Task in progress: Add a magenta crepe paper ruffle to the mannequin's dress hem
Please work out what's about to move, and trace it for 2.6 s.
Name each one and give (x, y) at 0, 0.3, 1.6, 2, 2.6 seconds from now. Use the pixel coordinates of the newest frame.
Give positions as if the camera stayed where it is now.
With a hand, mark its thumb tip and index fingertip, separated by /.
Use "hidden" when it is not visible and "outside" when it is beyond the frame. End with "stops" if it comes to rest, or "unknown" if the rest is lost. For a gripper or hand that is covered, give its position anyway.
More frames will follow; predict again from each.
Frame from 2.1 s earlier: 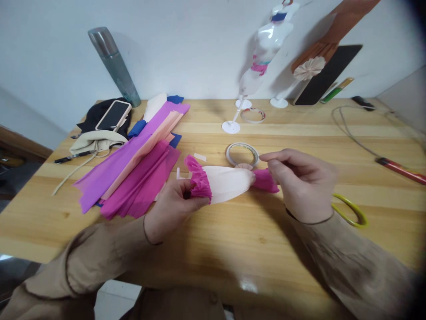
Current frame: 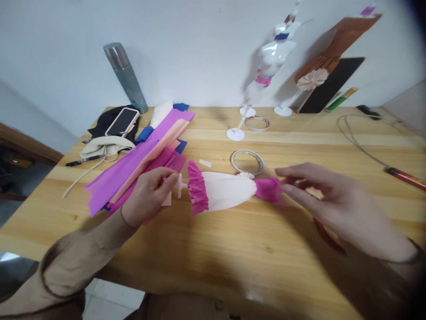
small mannequin in pink and cream paper dress: (230, 190) (232, 186) (213, 127) (209, 126) (212, 123)
left hand: (179, 176)/(179, 188) (187, 171)/(186, 177) (192, 175)/(190, 166) unknown
right hand: (280, 187)/(272, 180) (253, 206)/(244, 204) (212, 119)/(210, 114) (209, 121)/(208, 123) (246, 138)/(243, 130)

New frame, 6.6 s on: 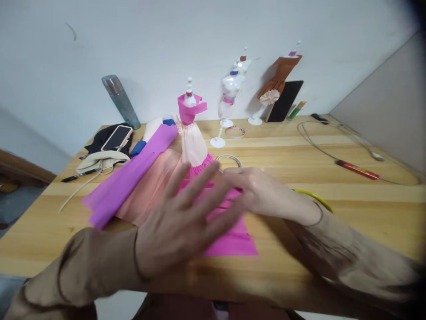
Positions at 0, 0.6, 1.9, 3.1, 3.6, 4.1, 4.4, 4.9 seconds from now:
magenta crepe paper sheet: (225, 227) (201, 204) (205, 200) (203, 201) (202, 202) (203, 203) (202, 206) (203, 207)
left hand: (218, 217)/(240, 213) (193, 157)/(185, 160) (176, 149)/(173, 156) (176, 147)/(176, 160) (178, 148)/(177, 160) (183, 152)/(178, 164) (186, 155)/(179, 168) (187, 160)/(183, 170)
right hand: (224, 193)/(219, 197) (243, 163)/(249, 162) (259, 145)/(256, 152) (245, 150)/(248, 157) (253, 145)/(245, 158) (238, 161)/(239, 162) (232, 169)/(226, 168) (229, 172)/(236, 179)

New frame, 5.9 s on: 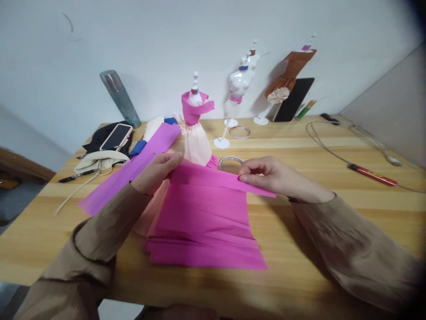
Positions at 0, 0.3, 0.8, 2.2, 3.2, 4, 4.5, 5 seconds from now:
left hand: (185, 153)/(179, 172) (191, 160)/(181, 175) (193, 164)/(185, 172) (189, 168)/(186, 167) (184, 166)/(182, 169) (184, 162)/(177, 168) stops

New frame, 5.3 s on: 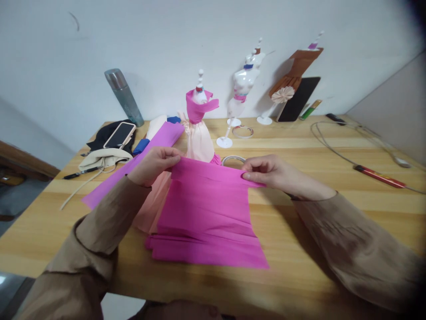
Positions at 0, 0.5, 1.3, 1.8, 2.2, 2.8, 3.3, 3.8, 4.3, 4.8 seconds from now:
left hand: (185, 159)/(180, 166) (183, 162)/(183, 166) (187, 162)/(182, 164) (184, 163)/(177, 168) (184, 162)/(177, 166) (182, 162)/(178, 163) (184, 162)/(178, 161) (191, 167)/(178, 162) (193, 178)/(192, 166) (200, 176)/(196, 174)
right hand: (240, 176)/(245, 182) (240, 174)/(246, 179) (241, 174)/(248, 181) (241, 175)/(248, 181) (244, 173)/(246, 176) (249, 178)/(244, 175) (245, 179)/(243, 175) (244, 169)/(250, 171) (233, 172)/(244, 176) (230, 177)/(235, 182)

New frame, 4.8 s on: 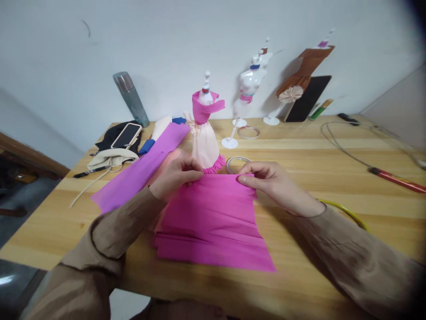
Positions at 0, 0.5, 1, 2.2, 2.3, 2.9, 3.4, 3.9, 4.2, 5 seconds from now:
magenta crepe paper sheet: (212, 220) (212, 217) (210, 220) (211, 221) (211, 221) (211, 219) (210, 221) (211, 224) (209, 225) (202, 229)
left hand: (205, 176)/(201, 174) (193, 175)/(197, 168) (181, 176)/(183, 179) (190, 185)/(190, 183) (190, 183)/(191, 182) (202, 176)/(194, 176) (201, 178)/(196, 180) (202, 193)/(201, 200) (200, 182)/(200, 184) (207, 202)/(205, 200)
right hand: (235, 178)/(241, 183) (242, 173)/(246, 178) (243, 176)/(241, 179) (224, 187)/(216, 184) (225, 186)/(226, 195) (231, 178)/(239, 192) (237, 180)/(234, 186) (241, 198)/(237, 210) (236, 218)/(249, 232) (229, 240)/(259, 248)

